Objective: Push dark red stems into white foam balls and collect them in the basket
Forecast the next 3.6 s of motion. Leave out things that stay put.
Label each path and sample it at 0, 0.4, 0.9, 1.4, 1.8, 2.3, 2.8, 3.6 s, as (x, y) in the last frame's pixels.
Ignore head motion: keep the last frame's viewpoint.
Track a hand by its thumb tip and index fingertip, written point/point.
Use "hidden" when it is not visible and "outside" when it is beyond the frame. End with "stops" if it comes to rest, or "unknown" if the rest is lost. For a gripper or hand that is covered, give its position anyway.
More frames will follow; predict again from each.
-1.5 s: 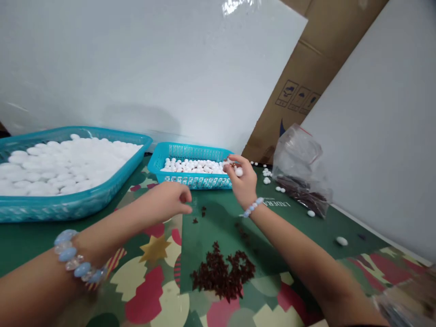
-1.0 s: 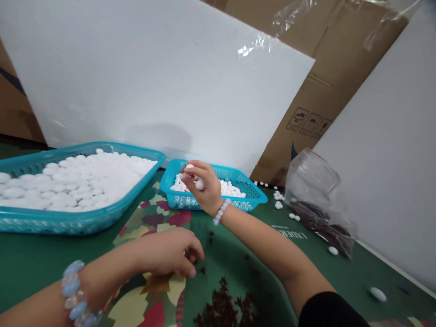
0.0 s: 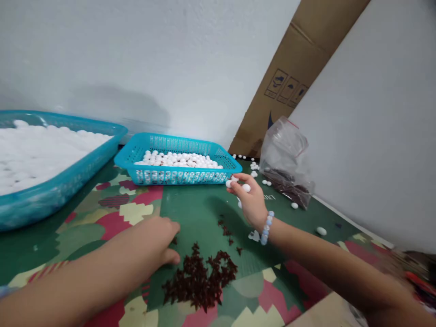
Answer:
bunch of white foam balls with stems: (238, 188) (207, 184) (211, 168) (189, 183) (204, 161) (185, 174) (188, 193) (207, 184)
white foam ball: hidden (173, 257) hidden hidden hidden hidden (156, 271) (171, 253)
left hand: (173, 252)/(175, 244) (193, 259)/(199, 257) (157, 297)/(165, 293) (166, 282)/(168, 271) (168, 294)/(173, 288) unknown
right hand: (231, 181)/(233, 177) (200, 174)/(204, 172) (201, 161)/(204, 158) (180, 176)/(183, 171) (194, 159)/(193, 157) (179, 176)/(173, 178) (175, 196)/(172, 197) (196, 176)/(198, 172)

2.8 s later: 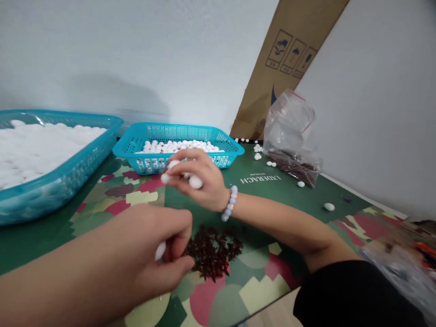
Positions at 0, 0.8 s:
bunch of white foam balls with stems: (183, 175) (202, 165)
white foam ball: (160, 251) (174, 234)
left hand: (177, 258)/(153, 265) (194, 239)/(182, 240)
right hand: (169, 178)/(166, 180) (190, 157)/(192, 153)

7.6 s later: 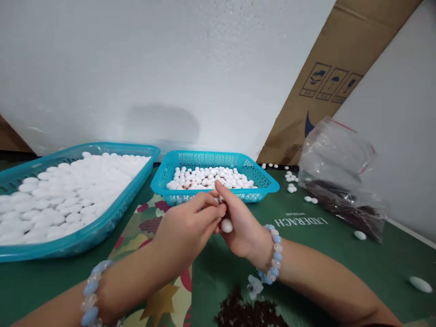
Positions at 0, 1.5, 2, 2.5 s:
bunch of white foam balls with stems: (225, 219) (235, 192) (243, 189) (249, 191)
right hand: (212, 183)/(213, 201) (234, 168)/(229, 176) (243, 165)/(242, 174) (244, 171)/(246, 175)

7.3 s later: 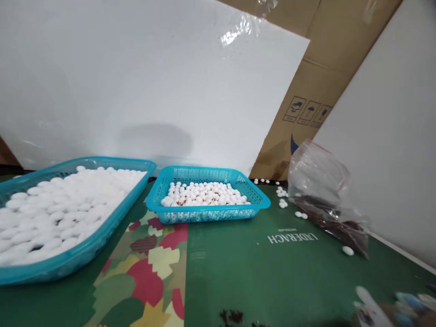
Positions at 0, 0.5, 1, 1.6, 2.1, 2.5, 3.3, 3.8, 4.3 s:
handful of white foam balls: hidden hidden (166, 233) (188, 242) (193, 251) (200, 249) (205, 256) (203, 252) (208, 246)
dark red stem: hidden hidden hidden hidden (214, 246) (218, 246) (221, 253) hidden hidden

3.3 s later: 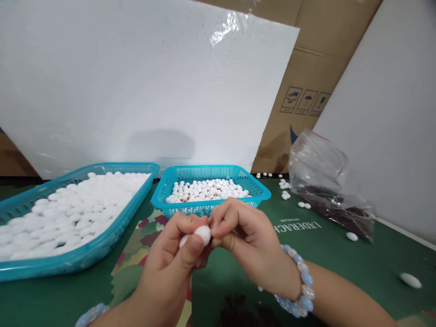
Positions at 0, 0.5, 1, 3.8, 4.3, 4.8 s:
handful of white foam balls: hidden hidden hidden hidden (79, 179) (119, 196)
dark red stem: hidden hidden hidden hidden (251, 275) (242, 273)
left hand: (209, 232)/(203, 243) (206, 229)/(198, 245) (210, 223)/(208, 231) unknown
right hand: (208, 229)/(221, 250) (213, 227)/(194, 231) (207, 228)/(197, 222) (244, 302)/(241, 296) (248, 283)/(247, 295) (243, 266)/(246, 280)

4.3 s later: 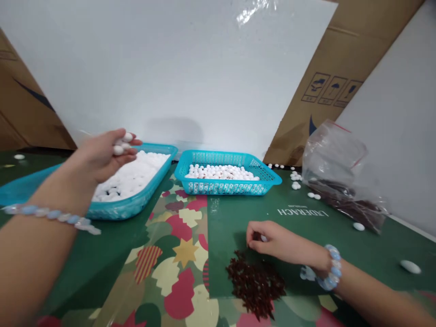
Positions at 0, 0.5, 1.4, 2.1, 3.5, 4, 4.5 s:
handful of white foam balls: (123, 144) (155, 159) (184, 172) (200, 174) (203, 178) (207, 188) (207, 200)
dark red stem: (256, 237) (250, 229) (223, 208) (216, 175) (226, 182) (229, 188) (228, 195)
left hand: (132, 141)/(132, 138) (159, 138)/(160, 149) (197, 163)/(201, 154) (207, 161)/(211, 164) (224, 182)/(215, 176) (222, 195)/(225, 188) (221, 201)/(239, 195)
right hand: (253, 242)/(251, 250) (251, 225)/(254, 233) (225, 207)/(226, 207) (217, 180)/(217, 180) (226, 184)/(231, 187) (226, 186)/(241, 197) (225, 190)/(237, 206)

